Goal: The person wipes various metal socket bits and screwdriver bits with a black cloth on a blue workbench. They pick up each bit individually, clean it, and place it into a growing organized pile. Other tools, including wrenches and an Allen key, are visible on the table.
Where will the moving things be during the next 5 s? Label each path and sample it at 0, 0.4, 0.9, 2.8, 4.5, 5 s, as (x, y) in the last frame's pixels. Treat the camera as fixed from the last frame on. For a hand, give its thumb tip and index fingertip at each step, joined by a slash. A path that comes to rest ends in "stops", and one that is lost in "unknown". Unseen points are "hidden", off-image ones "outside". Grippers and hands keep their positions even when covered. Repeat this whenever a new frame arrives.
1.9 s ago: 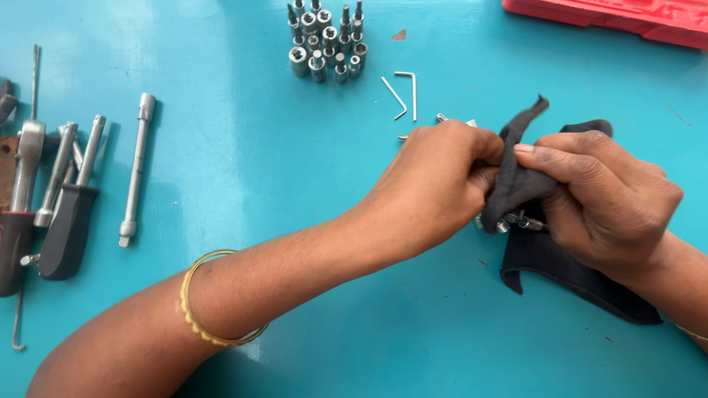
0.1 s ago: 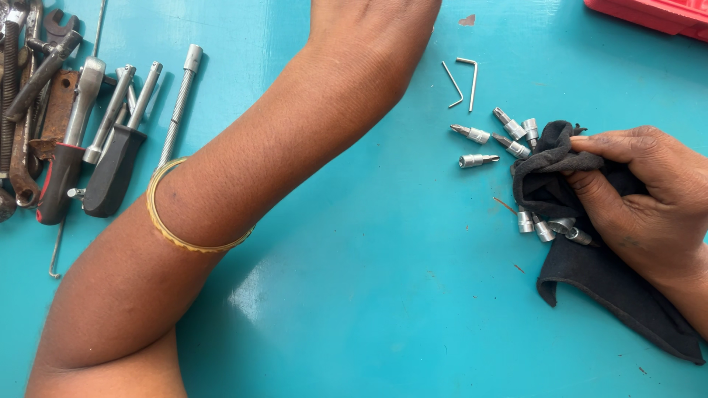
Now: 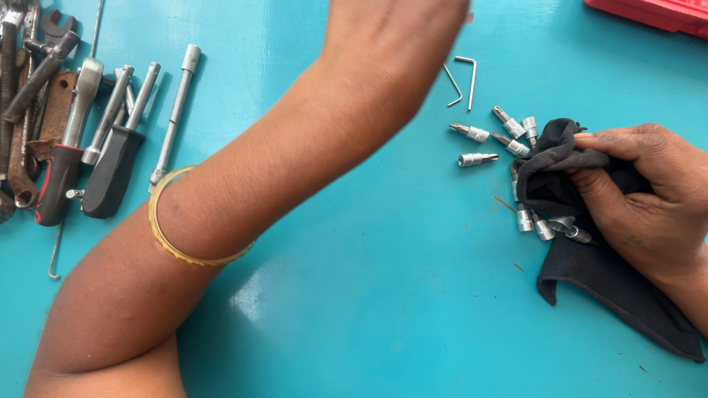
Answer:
black cloth: (581, 227) (583, 225) (583, 224) (609, 199) (584, 222) (580, 221)
silver cross-tip bit socket: (470, 133) (478, 125) (487, 115) hidden hidden hidden
left hand: (402, 31)/(430, 21) (466, 133)/(477, 123) (453, 113)/(458, 109) unknown
right hand: (565, 160)/(584, 143) (570, 154)/(592, 139) (574, 154)/(596, 138) (620, 133)/(650, 123) (573, 165)/(601, 164) (563, 163)/(594, 160)

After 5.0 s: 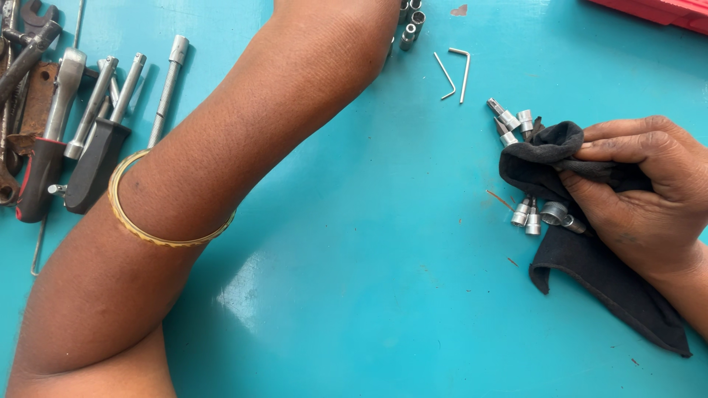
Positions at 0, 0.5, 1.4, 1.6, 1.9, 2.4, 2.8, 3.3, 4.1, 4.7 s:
black cloth: (575, 216) (601, 201) (611, 198) (604, 198) (601, 199) (598, 198) (615, 188) (592, 179) (578, 204) (626, 197)
right hand: (559, 158)/(590, 155) (639, 139)/(648, 140) (653, 118)/(657, 122) (629, 120)/(638, 121) (620, 125)/(631, 124) (613, 124)/(621, 124) (652, 140)/(661, 125) (528, 198)/(534, 157) (549, 192)/(565, 171) (612, 179)/(616, 162)

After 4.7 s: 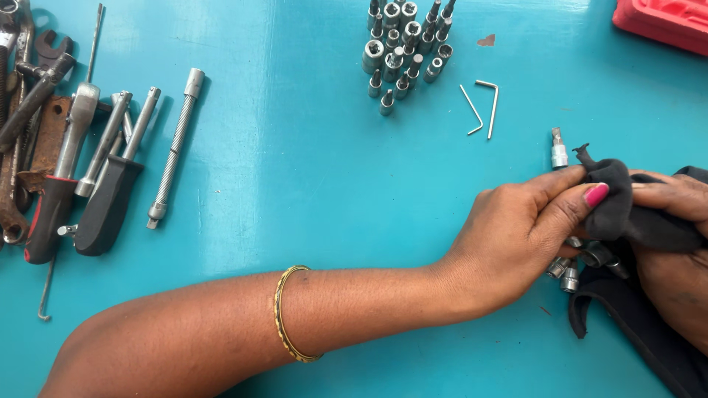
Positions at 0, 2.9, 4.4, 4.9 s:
black cloth: (631, 232) (634, 229) (604, 228) (606, 231)
left hand: (595, 195)/(608, 178) (517, 84)/(512, 65) unknown
right hand: (614, 211)/(617, 196) (699, 169)/(646, 166) (588, 213)/(588, 196) (590, 209)/(594, 197)

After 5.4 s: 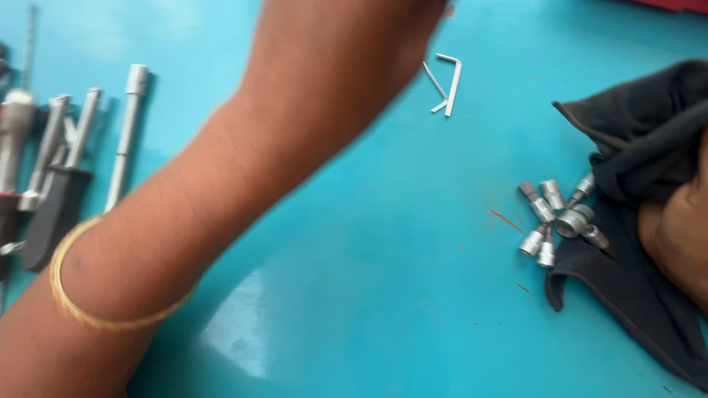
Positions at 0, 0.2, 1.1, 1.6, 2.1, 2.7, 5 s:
black cloth: (625, 199) (673, 206) (666, 226) (654, 227) (652, 233) (640, 231) (584, 248)
left hand: (458, 34)/(462, 27) (566, 236)/(604, 191) (528, 196)/(550, 164) (532, 196)/(526, 183) (555, 204)/(541, 180) (575, 169)/(567, 158) unknown
right hand: (633, 152)/(621, 156) outside/(683, 147) (677, 142)/(650, 151) (650, 155)/(634, 162) (635, 160)/(622, 157) (629, 172)/(624, 168) (422, 107)/(437, 91)

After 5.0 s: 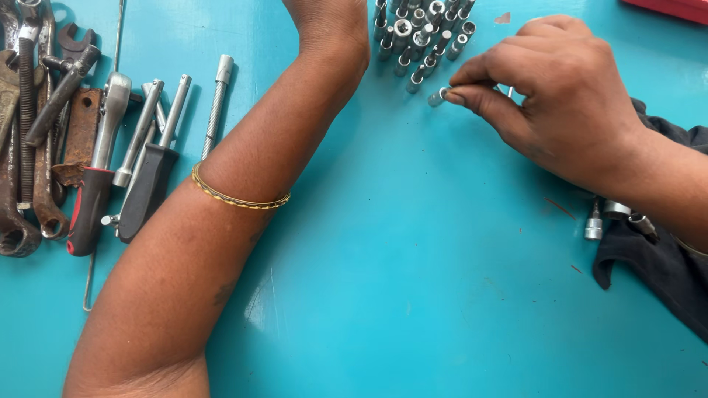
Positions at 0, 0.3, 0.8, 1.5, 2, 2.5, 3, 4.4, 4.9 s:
wide silver socket: (617, 209) (617, 209) (617, 209) (617, 209) (617, 209) (617, 209) (617, 209) (617, 209) (623, 151)
right hand: (453, 102)/(469, 87) (445, 83)/(461, 68) (468, 94)/(485, 73) (563, 24)/(538, 29) (477, 66)/(477, 52) (497, 59)/(502, 46) (504, 61)/(508, 46) (631, 175)/(602, 163) (635, 168)/(630, 145)

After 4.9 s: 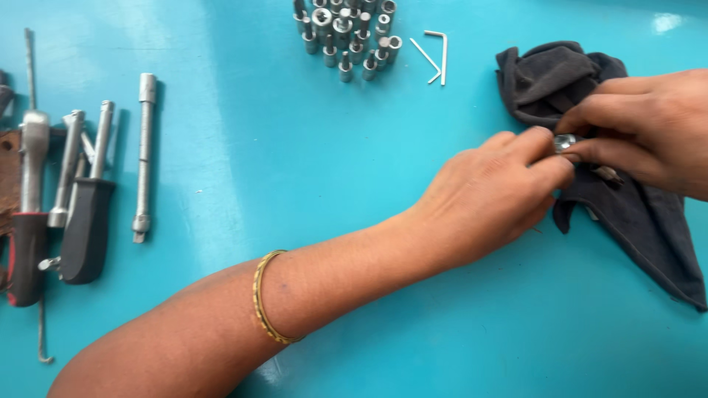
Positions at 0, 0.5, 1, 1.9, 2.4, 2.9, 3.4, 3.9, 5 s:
thin-tipped silver bit socket: hidden hidden hidden (537, 153) (531, 161) (531, 164) (531, 167) (531, 169) (507, 126)
wide silver socket: (564, 143) (432, 27) (429, 22) (407, 36) stops
black-tipped bit socket: (607, 174) (607, 174) (607, 174) (598, 175) (616, 136) (447, 49) (436, 48) (439, 71) (404, 20)
left hand: (548, 199)/(555, 178) (536, 207)/(549, 185) (538, 202)/(544, 191) (540, 130)/(551, 116) (552, 177)/(552, 155) (539, 166)/(548, 144) (544, 182)/(550, 161) (536, 188)/(544, 167) (527, 146)/(503, 83)
right hand: (576, 152)/(570, 129) (447, 35)/(445, 7) (442, 28)/(439, 1) (609, 187)/(604, 164) (613, 156)/(598, 123) outside (460, 54)/(449, 38) (454, 72)/(446, 55) (491, 47)/(485, 26)

